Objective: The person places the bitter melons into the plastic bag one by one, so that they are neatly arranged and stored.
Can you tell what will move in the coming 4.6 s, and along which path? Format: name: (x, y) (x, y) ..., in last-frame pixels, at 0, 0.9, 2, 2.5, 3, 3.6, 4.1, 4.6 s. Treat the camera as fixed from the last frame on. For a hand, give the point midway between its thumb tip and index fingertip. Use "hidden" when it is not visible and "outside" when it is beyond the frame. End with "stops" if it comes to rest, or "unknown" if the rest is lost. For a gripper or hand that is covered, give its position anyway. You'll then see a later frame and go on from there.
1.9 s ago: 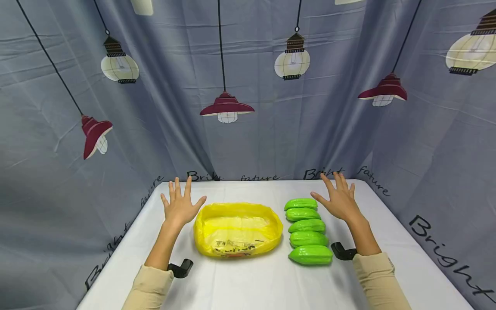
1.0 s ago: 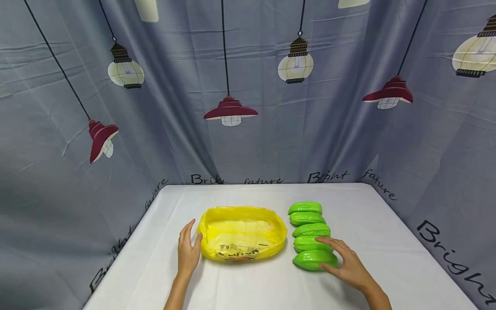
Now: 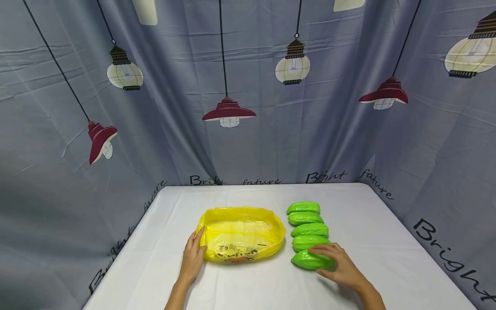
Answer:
green bitter melon: (313, 260) (313, 259) (314, 265) (314, 265) (313, 266) (307, 271) (293, 233) (256, 206)
right hand: (318, 263) (319, 262) (316, 264) (315, 263) (315, 266) (312, 269) (299, 236) (261, 209)

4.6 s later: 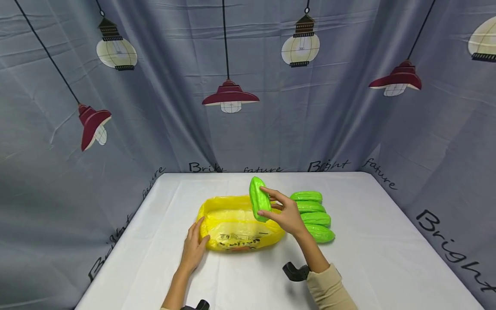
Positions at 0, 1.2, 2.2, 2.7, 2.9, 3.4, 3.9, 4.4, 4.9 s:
green bitter melon: (260, 199) (220, 217) (211, 222) stops
right hand: (265, 202) (220, 215) (211, 218) (212, 219) (212, 218) (216, 216) (218, 218) (216, 220) (220, 218)

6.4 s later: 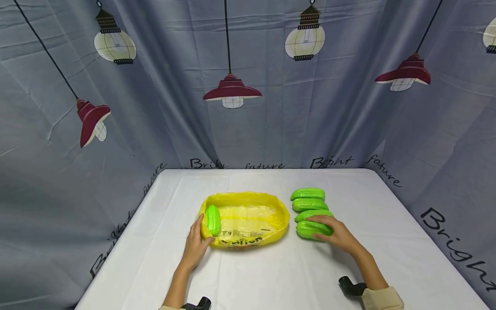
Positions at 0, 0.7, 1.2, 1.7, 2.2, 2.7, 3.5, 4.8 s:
green bitter melon: (315, 231) (316, 233) (317, 239) (314, 243) (315, 246) (309, 249) (284, 226) (233, 213)
right hand: (315, 229) (317, 236) (317, 236) (316, 238) (316, 241) (312, 244) (288, 220) (235, 205)

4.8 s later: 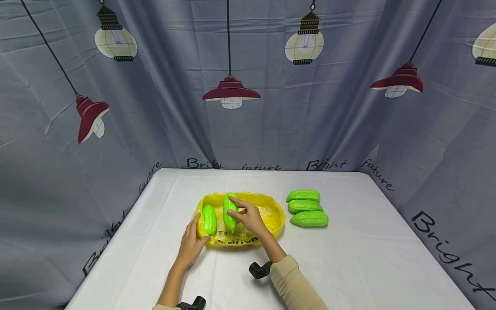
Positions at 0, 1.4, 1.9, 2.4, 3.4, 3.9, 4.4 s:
green bitter melon: (230, 213) (223, 222) stops
right hand: (233, 205) (225, 213) (225, 214) (228, 211) (268, 191) (302, 199) (309, 213)

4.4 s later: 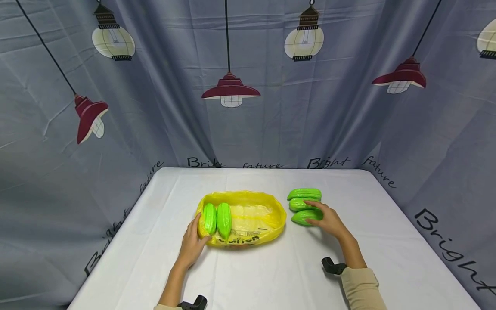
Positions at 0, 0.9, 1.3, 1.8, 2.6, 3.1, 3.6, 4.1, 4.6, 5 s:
green bitter melon: (309, 217) (308, 218) (308, 219) (309, 220) (304, 225) (299, 217) (285, 205) (261, 197) (246, 207) (244, 216)
right hand: (310, 212) (311, 219) (311, 220) (313, 221) (304, 225) (302, 213) (289, 201) (265, 195) (247, 203) (242, 211)

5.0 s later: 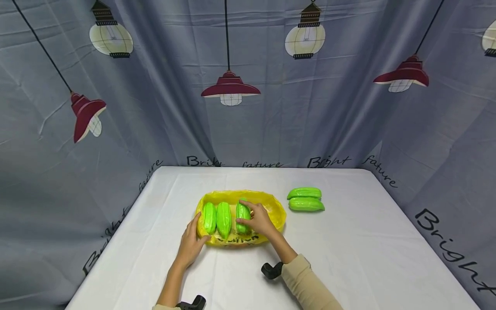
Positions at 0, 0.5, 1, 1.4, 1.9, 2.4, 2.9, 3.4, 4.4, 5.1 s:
green bitter melon: (306, 204) (306, 204) (306, 204) (306, 204) (306, 204) (306, 204) (306, 204) (304, 204) (303, 206) (296, 202)
right hand: (242, 211) (239, 212) (239, 213) (239, 212) (245, 207) (264, 192) (301, 181) (307, 200) (307, 204) (300, 197)

